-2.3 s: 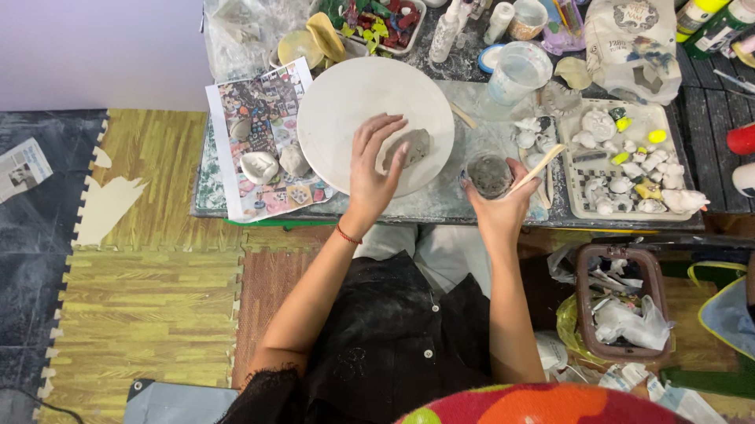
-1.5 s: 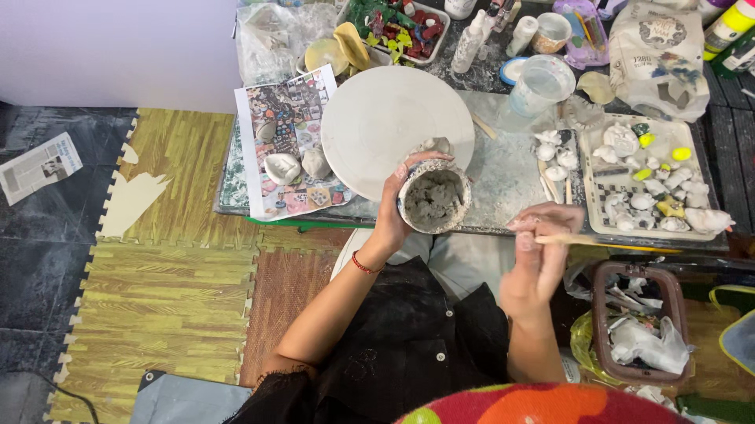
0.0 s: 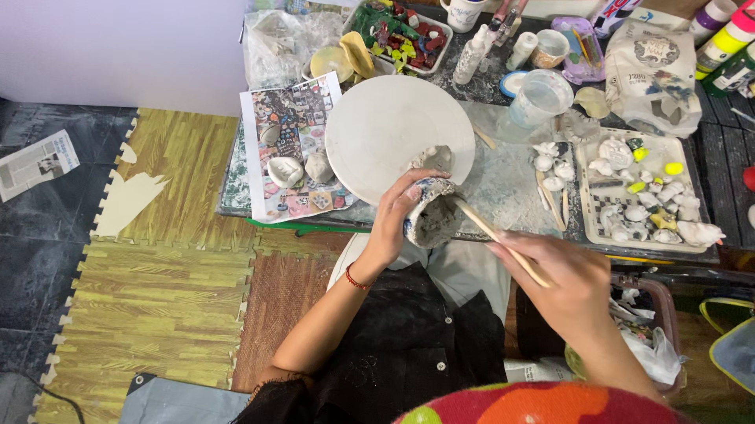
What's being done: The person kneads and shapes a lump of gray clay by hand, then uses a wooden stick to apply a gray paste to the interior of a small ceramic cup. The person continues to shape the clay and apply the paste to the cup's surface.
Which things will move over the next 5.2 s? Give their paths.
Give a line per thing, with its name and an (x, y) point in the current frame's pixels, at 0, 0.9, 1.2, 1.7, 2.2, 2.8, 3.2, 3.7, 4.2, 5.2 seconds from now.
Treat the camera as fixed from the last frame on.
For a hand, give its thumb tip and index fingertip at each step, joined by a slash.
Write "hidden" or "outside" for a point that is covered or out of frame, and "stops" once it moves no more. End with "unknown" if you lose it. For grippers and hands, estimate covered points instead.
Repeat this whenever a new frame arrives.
blue and white ceramic cup: (432, 213) (435, 219) (439, 217) (438, 216) (424, 196) (388, 130) stops
wooden sculpting stick: (498, 239) (464, 239) (460, 251) (451, 260) (449, 235) (479, 184) (480, 191) (485, 184) (491, 191) (496, 199)
lump of gray clay: (432, 160) (432, 160) (432, 160) (432, 160) (432, 160) (432, 160) (432, 160) (432, 160) (453, 154) (452, 148)
left hand: (414, 193)/(440, 179) (423, 202)/(449, 189) (419, 205)/(447, 185) (409, 221)/(432, 184) (379, 199)/(404, 164) (412, 146)/(355, 97) (401, 153)/(344, 102) (447, 200)/(441, 189) (437, 160)/(437, 152) (443, 174)/(445, 129)
right hand: (502, 251)/(513, 240) (482, 255)/(475, 235) (475, 261)/(472, 256) (465, 267)/(463, 274) (463, 250)/(460, 258) (489, 194)/(486, 197) (492, 199)/(484, 199) (498, 193)/(490, 193) (503, 202)/(494, 202) (508, 208)/(500, 209)

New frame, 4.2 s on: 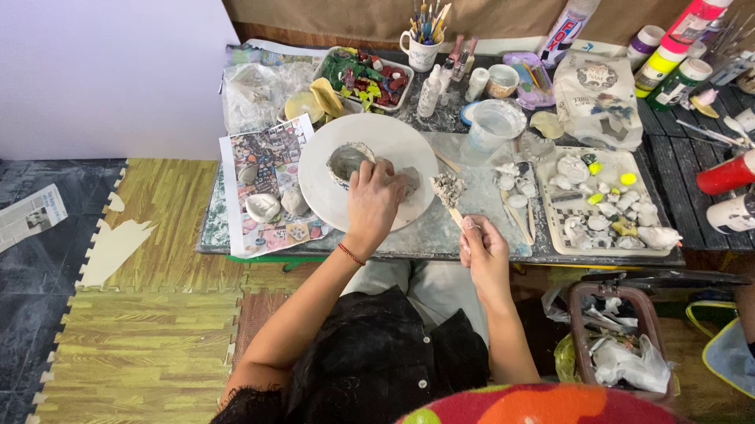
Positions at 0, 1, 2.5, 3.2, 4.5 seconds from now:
wooden sculpting stick: (455, 214) (462, 221) (494, 242) (458, 249) (501, 254)
lump of gray clay: (406, 181) (410, 177) (443, 254) (433, 247) (422, 243)
left hand: (403, 189)/(402, 182) (412, 202)/(409, 161) (433, 225)/(463, 234) (411, 211)/(461, 208) (405, 216)/(447, 207)
right hand: (467, 224)/(460, 224) (473, 229)/(466, 231) (507, 254)/(500, 249) (466, 266)/(469, 258) (454, 259)/(464, 262)

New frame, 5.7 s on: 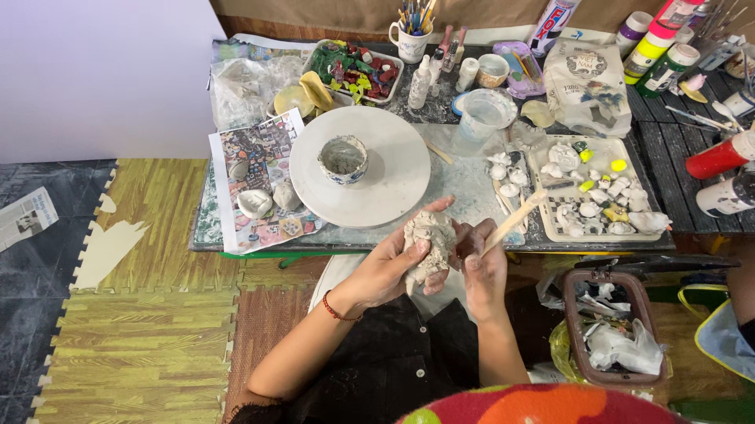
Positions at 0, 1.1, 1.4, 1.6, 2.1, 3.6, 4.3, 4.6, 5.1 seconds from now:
blue and white ceramic cup: (343, 160) (343, 160) (343, 160) (343, 160) (343, 160) (389, 202) (356, 206) (353, 207) (345, 198)
wooden sculpting stick: (511, 221) (502, 209) (513, 219) (512, 218) (482, 215) (447, 184) (396, 168) (394, 167) (413, 142)
lump of gray clay: (428, 245) (404, 206) (403, 179) (396, 181) (366, 191) stops
left hand: (422, 242)/(446, 202) (407, 198)/(414, 192) (399, 173)/(406, 164) (390, 177)/(378, 159) (361, 198)/(331, 172) (399, 234)/(378, 176) (373, 233)/(339, 181) (370, 231)/(337, 183) (369, 232)/(329, 172)
right hand: (472, 260)/(473, 246) (471, 214)/(468, 217) (486, 221)/(480, 224) (483, 224)/(479, 229) (492, 227)/(471, 241) (375, 227)/(398, 166) (351, 203)/(362, 185) (352, 190)/(376, 197) (371, 166)/(391, 176)

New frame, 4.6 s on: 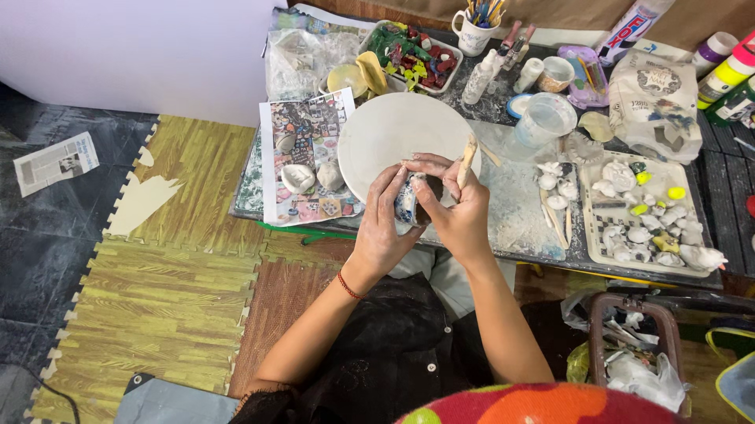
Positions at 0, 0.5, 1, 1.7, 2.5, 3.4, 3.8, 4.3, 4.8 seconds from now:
blue and white ceramic cup: (416, 198) (412, 188) (366, 169) (373, 172) (379, 174) (400, 197) (405, 216) (422, 248) (422, 230)
wooden sculpting stick: (466, 163) (490, 139) (479, 151) (458, 155) (443, 158) (489, 164) (479, 211) (465, 219) (463, 218)
left hand: (421, 224)/(403, 171) (421, 225)/(396, 159) (388, 202)/(346, 143) (393, 204)/(351, 145) (397, 206)/(359, 147) (409, 236)/(392, 163) (400, 259)/(403, 173) (396, 278)/(433, 205) (402, 264)/(430, 190)
right hand: (418, 180)/(441, 191) (440, 158)/(460, 171) (450, 175)/(457, 171) (437, 172)/(442, 167) (430, 180)/(430, 161) (503, 181)/(488, 195) (502, 228)/(516, 218) (509, 229)/(496, 218) (506, 236)/(485, 226)

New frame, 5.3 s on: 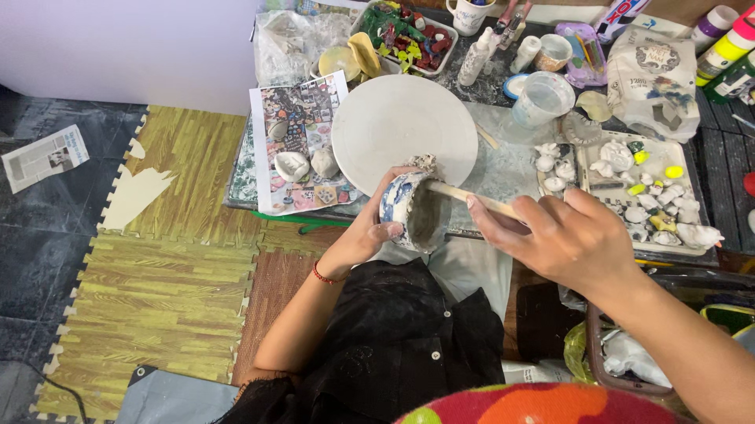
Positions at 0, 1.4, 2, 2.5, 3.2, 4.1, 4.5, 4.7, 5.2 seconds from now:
blue and white ceramic cup: (413, 212) (424, 208) (430, 215) (428, 248) (417, 205) (425, 172) (436, 179) (438, 183) (446, 175)
wooden sculpting stick: (474, 200) (450, 253) (466, 256) (478, 279) (490, 226) (459, 157) (468, 177) (470, 191) (452, 214)
left hand: (402, 227)/(418, 171) (422, 241)/(440, 175) (431, 253)/(450, 185) (424, 285)/(448, 218) (395, 228)/(420, 167) (415, 132)/(443, 154) (429, 149)/(445, 154) (438, 156)/(451, 161) (439, 150)/(452, 141)
right hand: (513, 211)/(473, 201) (467, 262)/(458, 256) (486, 252)/(468, 254) (500, 277)/(480, 269) (509, 248)/(493, 238) (494, 183)/(469, 163) (505, 205)/(483, 190) (507, 220)/(481, 196) (466, 226)/(464, 215)

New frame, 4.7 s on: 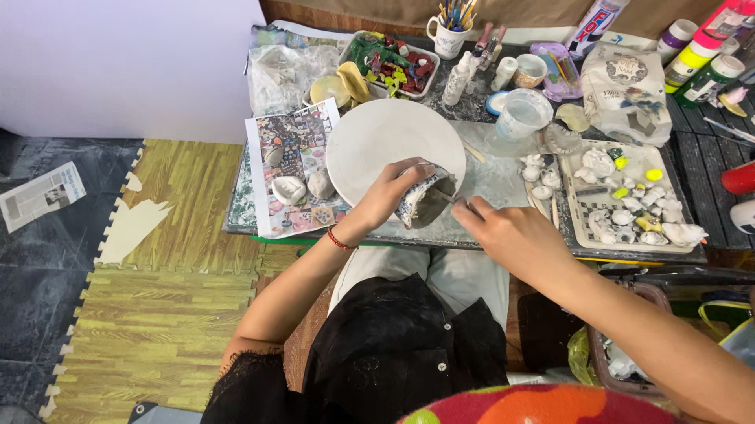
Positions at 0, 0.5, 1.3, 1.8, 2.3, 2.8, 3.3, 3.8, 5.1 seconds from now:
blue and white ceramic cup: (425, 196) (431, 187) (419, 170) (399, 151) (392, 156) (362, 158) (359, 164) (360, 161) (374, 147)
wooden sculpting stick: (455, 201) (438, 223) (454, 196) (458, 160) (433, 168) (441, 159) (422, 166) (429, 160) (452, 168)
left hand: (423, 169)/(436, 174) (422, 163)/(434, 154) (423, 168)/(422, 142) (379, 137)/(385, 124) (386, 148)/(381, 131) (349, 149)/(344, 134) (339, 154)/(340, 144) (340, 153)/(344, 146) (386, 175)/(365, 128)
right hand: (492, 227)/(465, 205) (452, 234)/(450, 224) (465, 193)/(453, 191) (445, 183)/(437, 174) (404, 184)/(410, 178) (419, 176)/(428, 171) (411, 180)/(415, 177) (421, 179)/(422, 175) (460, 183)/(457, 182)

